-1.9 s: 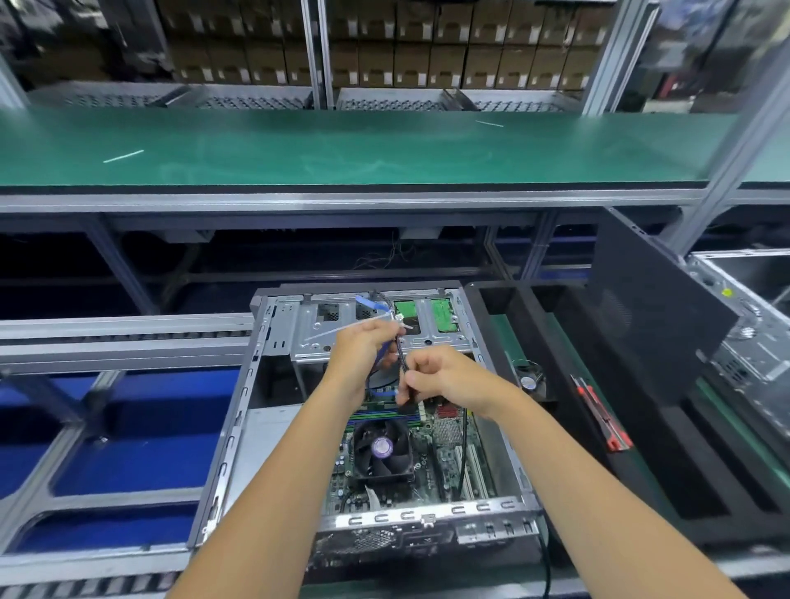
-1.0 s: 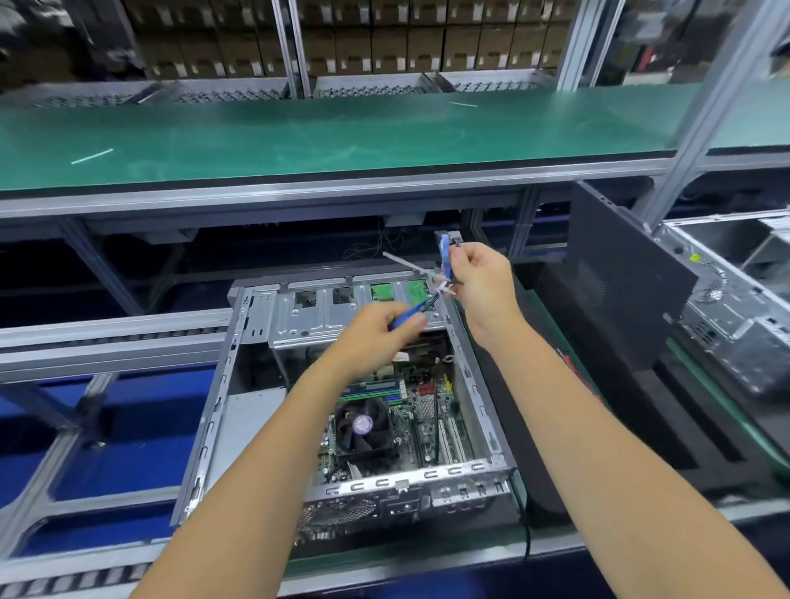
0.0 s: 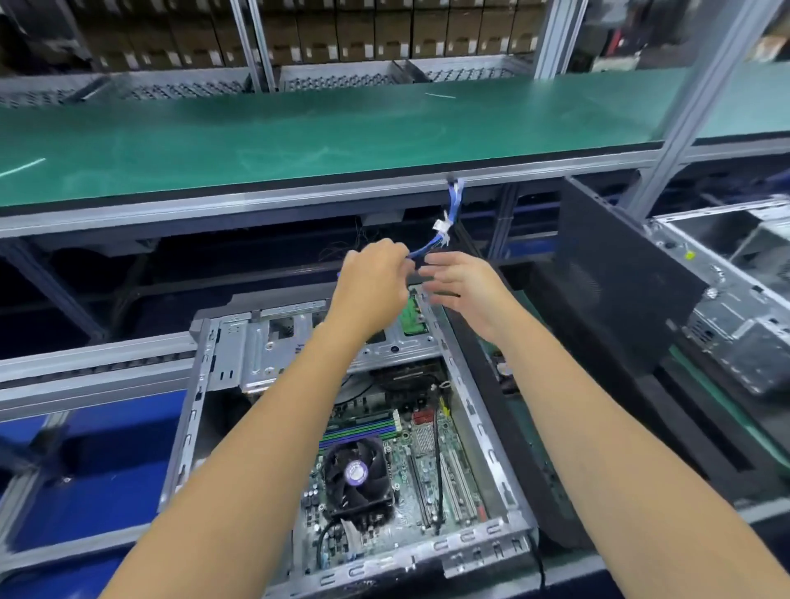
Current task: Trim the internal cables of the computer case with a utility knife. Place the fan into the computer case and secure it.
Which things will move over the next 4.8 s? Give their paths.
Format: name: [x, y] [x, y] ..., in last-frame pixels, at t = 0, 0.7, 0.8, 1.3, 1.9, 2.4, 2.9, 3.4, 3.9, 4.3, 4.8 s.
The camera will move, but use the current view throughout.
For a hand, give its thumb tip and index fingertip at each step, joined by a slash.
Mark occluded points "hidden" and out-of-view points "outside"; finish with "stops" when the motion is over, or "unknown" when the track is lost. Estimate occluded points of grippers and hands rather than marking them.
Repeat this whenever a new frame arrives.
blue and black cable bundle with white tie: [437, 237] [526, 297] [533, 341] [536, 403] [535, 430] [538, 446] [541, 436] [541, 409] [541, 409] hidden hidden
black square case fan: [505, 371] [505, 371] [505, 371] [505, 371] [509, 368] [513, 368] [520, 332] [547, 272] [453, 272] [358, 347] [383, 318]
left hand: [400, 257]/[399, 272] [531, 309]/[535, 320] [526, 335]/[517, 344] [501, 337]/[502, 335] [511, 365]/[498, 342] [502, 368]/[504, 344] [508, 334]/[509, 314] [544, 291]/[518, 257] [434, 229]/[430, 260] [316, 295]/[317, 318] [335, 286]/[327, 316]
right hand: [434, 275]/[424, 260] [556, 337]/[568, 335] [553, 362]/[557, 361] [549, 411]/[563, 421] [540, 410]/[540, 407] [545, 428]/[538, 425] [542, 423]/[551, 423] [579, 294]/[567, 275] [457, 242]/[455, 246] [360, 305]/[365, 314] [389, 277]/[389, 278]

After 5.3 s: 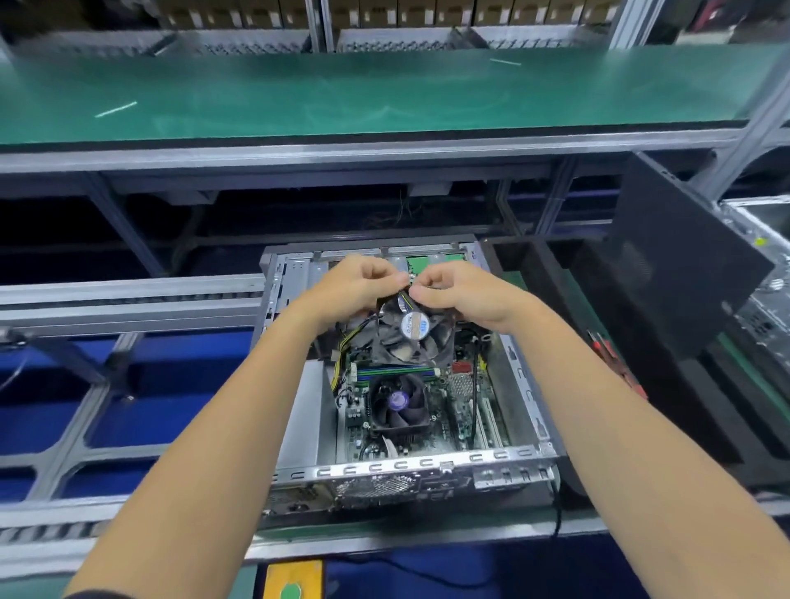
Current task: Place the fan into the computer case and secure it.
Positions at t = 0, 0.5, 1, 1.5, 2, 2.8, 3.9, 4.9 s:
black square case fan: [415, 326] [413, 376] [408, 384] [431, 389] [435, 396] [423, 369] [428, 373] [384, 424]
left hand: [407, 274]/[402, 291] [394, 355]/[402, 346] [399, 346]/[408, 346] [394, 341]/[392, 347] [404, 374]/[406, 364] [376, 394]/[365, 372] [375, 347]/[370, 353] [403, 399]/[402, 344]
right hand: [407, 290]/[419, 299] [402, 327]/[407, 353] [419, 363]/[417, 356] [413, 361]/[410, 360] [408, 369]/[410, 367] [405, 347]/[414, 359] [434, 365]/[413, 351] [405, 405]/[400, 393]

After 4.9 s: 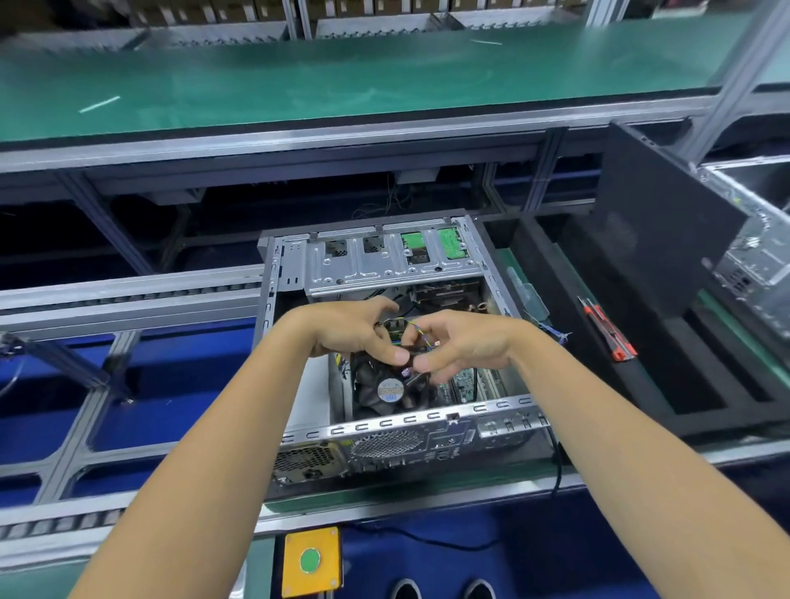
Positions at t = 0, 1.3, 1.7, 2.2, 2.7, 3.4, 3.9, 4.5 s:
black square case fan: [390, 389] [379, 406] [378, 401] [366, 411] stops
left hand: [408, 359]/[403, 312] [419, 397]/[386, 420] [422, 399]/[383, 400] [595, 338]/[595, 348] [570, 344]/[563, 343] [562, 345]/[568, 346] [560, 347]/[569, 349] [569, 290]/[585, 282]
right hand: [410, 364]/[405, 354] [622, 334]/[611, 343] [649, 354]/[638, 364] [626, 356]/[611, 360] [576, 356]/[563, 354] [559, 362]/[552, 353] [567, 362]/[559, 359] [574, 283]/[577, 274]

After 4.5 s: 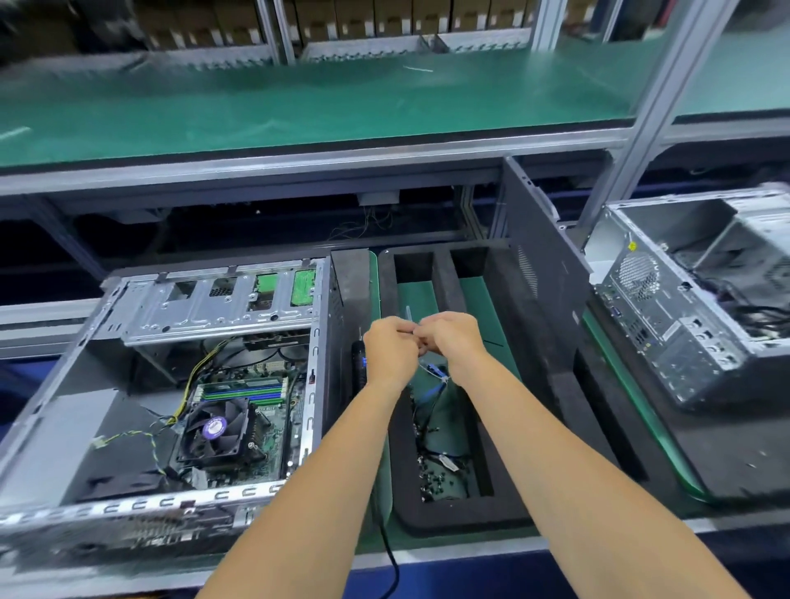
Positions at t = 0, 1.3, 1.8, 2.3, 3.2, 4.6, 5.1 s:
black corded electric screwdriver: [359, 367] [326, 363] [175, 565] outside outside outside outside
left hand: [411, 345]/[426, 337] [270, 310]/[272, 314] [202, 330]/[211, 341] [142, 399]/[144, 405] [123, 389]/[128, 403] [154, 471]/[100, 504] [164, 442]/[103, 479]
right hand: [420, 337]/[418, 328] [319, 300]/[321, 319] [188, 450]/[200, 464] [125, 528]/[138, 528] outside/[87, 505] outside/[183, 514] outside/[193, 507]

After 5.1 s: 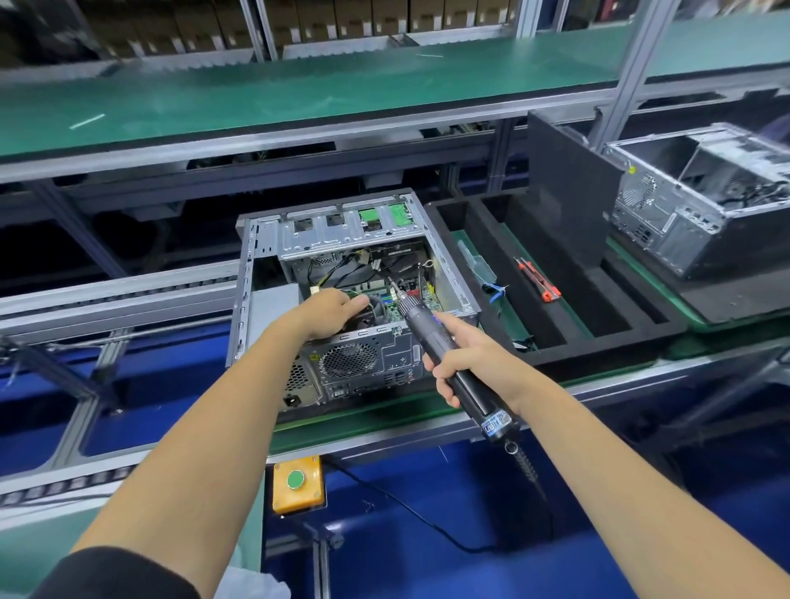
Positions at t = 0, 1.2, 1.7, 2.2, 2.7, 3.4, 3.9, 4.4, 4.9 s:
black corded electric screwdriver: [453, 364] [440, 442] [434, 442] [436, 443] [435, 443] [431, 442] [419, 448] [420, 450] [412, 449]
left hand: [365, 295]/[338, 315] [365, 321]/[353, 344] [363, 319]/[349, 335] [367, 330]/[376, 334] [388, 335]/[376, 342] [364, 326]/[355, 341] [366, 325]/[379, 335] [361, 326]/[364, 341] [363, 327]/[346, 342]
right hand: [433, 374]/[417, 313] [418, 454]/[401, 381] [412, 454]/[398, 379] [412, 454]/[394, 381] [413, 453]/[396, 381] [409, 452]/[394, 380] [393, 454]/[387, 382] [390, 467]/[389, 380] [384, 459]/[390, 374]

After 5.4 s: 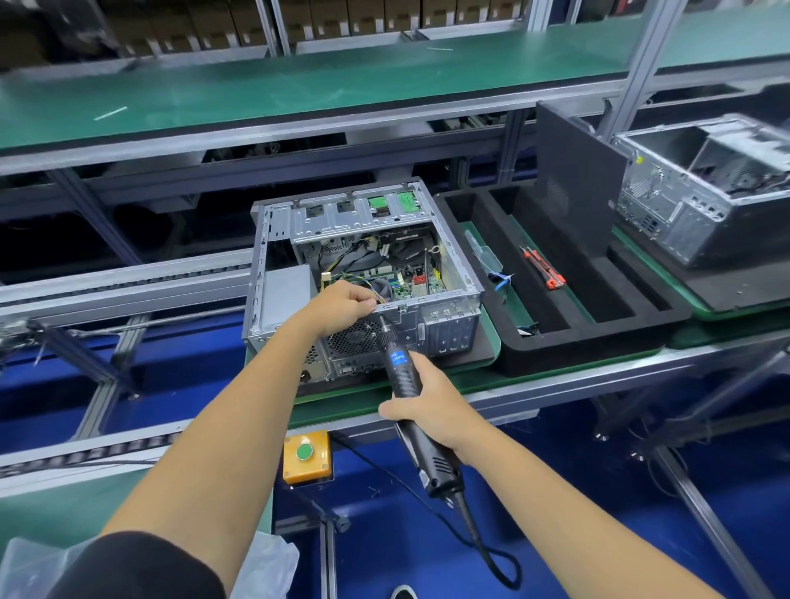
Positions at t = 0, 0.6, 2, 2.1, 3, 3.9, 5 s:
black corded electric screwdriver: [418, 411] [451, 338] [581, 302] [579, 303] [580, 305] [577, 293] [415, 405]
left hand: [372, 302]/[359, 321] [392, 230]/[394, 258] [507, 302]/[510, 304] [504, 302]/[508, 304] [519, 293]/[526, 298] [508, 212]/[525, 216] [352, 298]/[353, 310]
right hand: [380, 408]/[387, 358] [420, 328]/[415, 286] [569, 303]/[561, 292] [565, 304]/[557, 293] [566, 306]/[557, 295] [557, 297]/[543, 276] [390, 420]/[381, 373]

